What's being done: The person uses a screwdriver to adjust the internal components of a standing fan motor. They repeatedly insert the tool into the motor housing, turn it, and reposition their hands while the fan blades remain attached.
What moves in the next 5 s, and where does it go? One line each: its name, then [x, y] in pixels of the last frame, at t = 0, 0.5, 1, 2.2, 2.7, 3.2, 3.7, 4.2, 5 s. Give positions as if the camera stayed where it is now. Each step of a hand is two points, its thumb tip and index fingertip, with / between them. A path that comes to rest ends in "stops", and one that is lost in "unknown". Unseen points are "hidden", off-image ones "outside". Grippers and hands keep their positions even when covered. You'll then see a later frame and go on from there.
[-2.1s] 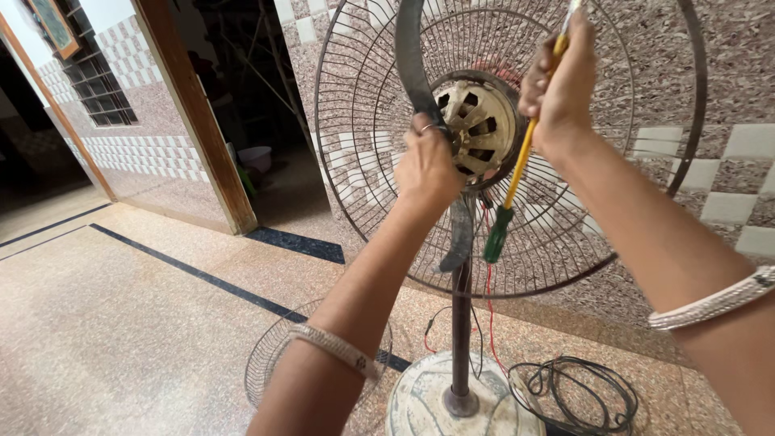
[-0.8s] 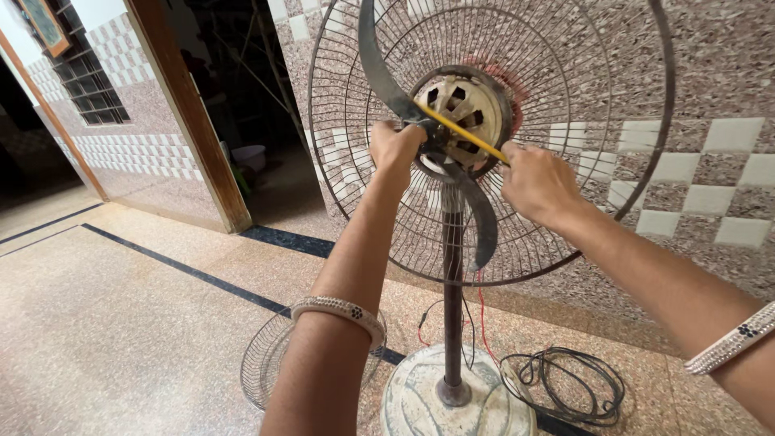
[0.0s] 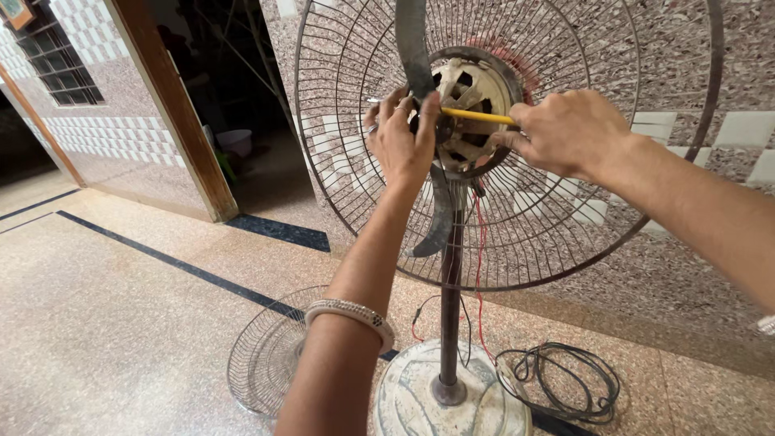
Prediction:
screwdriver with yellow shaft and green handle: [490, 119] [492, 116] [508, 109] [515, 101] [515, 106] [515, 115] [515, 117] [462, 128] [461, 136]
left hand: [438, 98]/[415, 103] [423, 78]/[420, 81] [426, 81]/[425, 101] [421, 81]/[422, 90] [430, 80]/[431, 101] [436, 82]/[435, 95] [440, 81]/[433, 104] [436, 83]/[412, 68] [448, 113]/[426, 118]
right hand: [504, 139]/[537, 132] [498, 133]/[531, 146] [450, 170]/[485, 103] [458, 146]/[508, 131] [441, 145]/[497, 135] [444, 152]/[499, 146] [447, 150]/[499, 137] [442, 152]/[470, 151] [460, 163]/[466, 165]

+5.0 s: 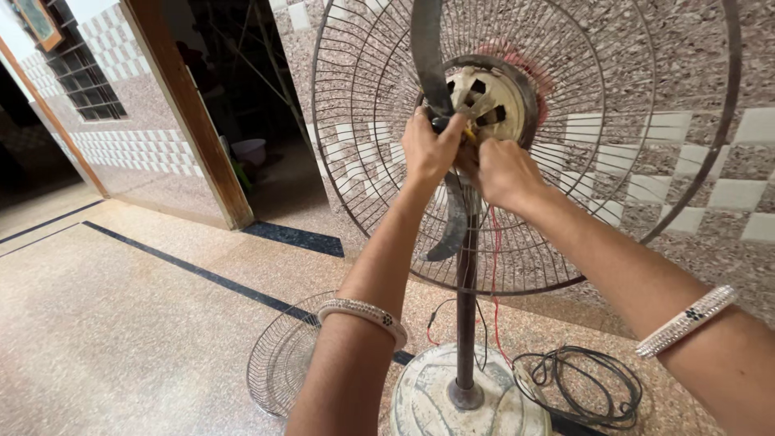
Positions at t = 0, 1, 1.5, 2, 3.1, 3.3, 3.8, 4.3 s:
screwdriver with yellow shaft and green handle: [475, 139] [485, 167] [499, 179] [483, 187] [479, 185] stops
black two-blade fan propeller: [442, 125] [447, 137] [448, 133] [445, 135] stops
left hand: [461, 117]/[440, 122] [445, 111]/[432, 122] [442, 108]/[434, 127] [443, 95]/[421, 100] [456, 161]/[445, 96] [453, 160]/[440, 94] [454, 161]/[436, 97] [458, 165]/[433, 98]
right hand: [474, 166]/[481, 168] [477, 152]/[464, 164] [499, 179]/[483, 171] [494, 186]/[480, 193] [496, 208]/[483, 198] [489, 208]/[479, 200] [476, 202]/[477, 208] [480, 208]/[474, 209]

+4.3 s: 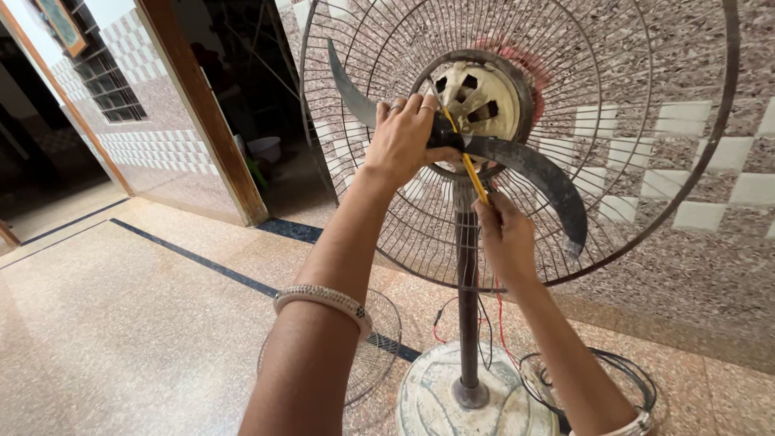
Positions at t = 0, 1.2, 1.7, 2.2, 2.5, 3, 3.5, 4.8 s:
screwdriver with yellow shaft and green handle: [475, 179] [477, 177] [472, 182] [495, 169] [518, 209] [504, 216] [483, 223] [447, 242]
left hand: [456, 161]/[430, 93] [455, 160]/[436, 97] [462, 168]/[431, 88] [455, 152]/[423, 85] [451, 152]/[433, 77] [458, 154]/[435, 93] [447, 149]/[449, 96] [431, 131]/[450, 92]
right hand: [480, 206]/[474, 207] [482, 205]/[478, 204] [472, 206]/[467, 225] [505, 203]/[513, 208] [515, 231]/[522, 232] [497, 242]/[488, 244] [483, 247]/[468, 261] [441, 272]/[434, 283]

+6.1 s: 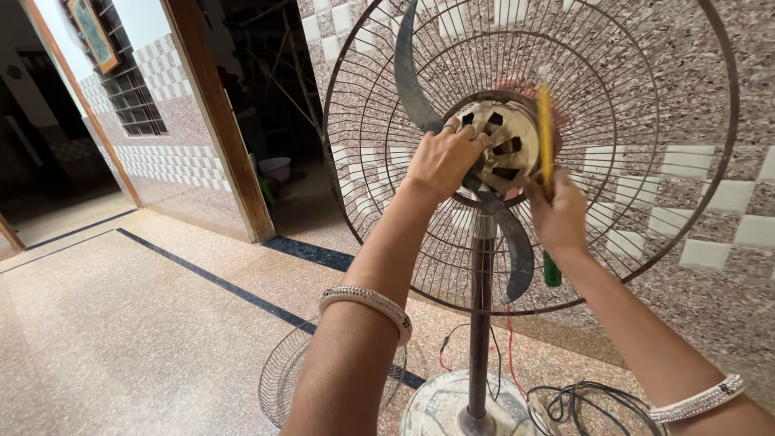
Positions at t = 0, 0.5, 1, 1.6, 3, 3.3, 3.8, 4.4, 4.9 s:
screwdriver with yellow shaft and green handle: [547, 170] [549, 169] [527, 178] [531, 179] [479, 216] [471, 228] [486, 224] [504, 218] [508, 207]
left hand: [457, 162]/[478, 139] [454, 164]/[473, 141] [451, 176]/[472, 148] [426, 167]/[413, 115] [449, 173]/[407, 124] [444, 167]/[411, 122] [444, 166]/[425, 129] [430, 144]/[438, 138] [480, 151]/[460, 148]
right hand: [524, 182]/[530, 184] [528, 185]/[550, 172] [507, 182]/[526, 186] [498, 194]/[503, 190] [475, 228]/[481, 199] [481, 237]/[476, 215] [491, 238]/[487, 225] [493, 227]/[496, 222] [497, 203]/[502, 204]

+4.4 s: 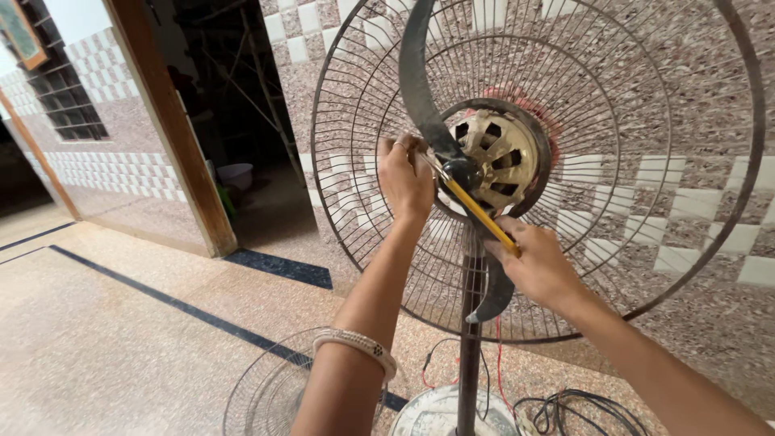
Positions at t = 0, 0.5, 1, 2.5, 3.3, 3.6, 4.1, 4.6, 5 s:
screwdriver with yellow shaft and green handle: [499, 233] [507, 223] [550, 184] [535, 188] [529, 190] [525, 190] [514, 196] [510, 191] [537, 192]
left hand: [415, 152]/[423, 146] [472, 161]/[448, 158] [473, 174]/[446, 152] [474, 197]/[432, 133] [468, 197]/[461, 137] [469, 196]/[467, 135] [472, 204]/[462, 154] [472, 202]/[459, 137] [473, 204]/[454, 146]
right hand: [488, 243]/[489, 236] [497, 221]/[497, 218] [569, 183]/[565, 230] [484, 183]/[509, 191] [503, 186]/[510, 194] [505, 186]/[508, 188] [490, 184]/[486, 195] [492, 189]/[493, 193] [512, 185]/[518, 186]

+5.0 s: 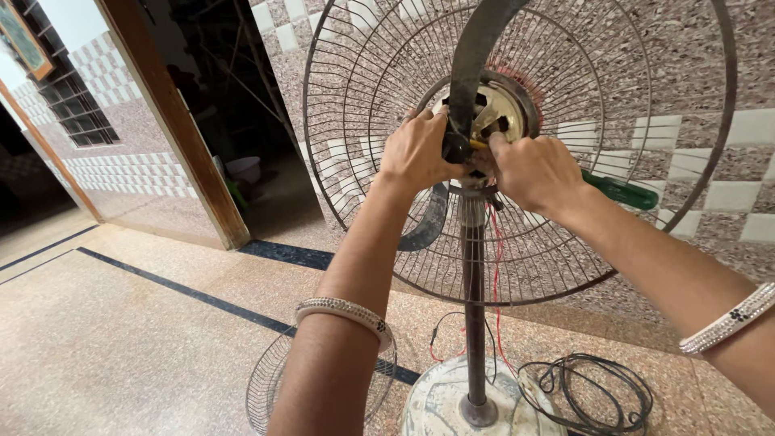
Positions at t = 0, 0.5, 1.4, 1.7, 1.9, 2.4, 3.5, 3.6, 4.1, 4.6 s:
screwdriver with yellow shaft and green handle: [527, 161] [526, 166] [485, 163] [485, 160] [487, 165] [499, 174] [489, 185] [490, 185] [498, 184] [490, 178]
black two-blade fan propeller: [454, 147] [457, 148] [453, 145] [456, 149] [458, 151] [455, 149] [463, 157] [462, 155] [474, 147] [476, 141]
left hand: [465, 177]/[444, 122] [460, 177]/[443, 128] [426, 158]/[431, 141] [429, 137]/[443, 100] [429, 150]/[454, 106] [434, 161]/[454, 109] [437, 153]/[474, 104] [433, 148]/[477, 102] [478, 167]/[453, 122] [491, 160]/[459, 127]
right hand: [502, 156]/[508, 157] [471, 160]/[501, 165] [488, 165]/[483, 171] [485, 163]/[481, 169] [485, 164]/[481, 173] [476, 168]/[468, 176] [479, 167]/[465, 171] [481, 176]/[470, 178] [492, 190]/[492, 197] [483, 185]/[480, 186]

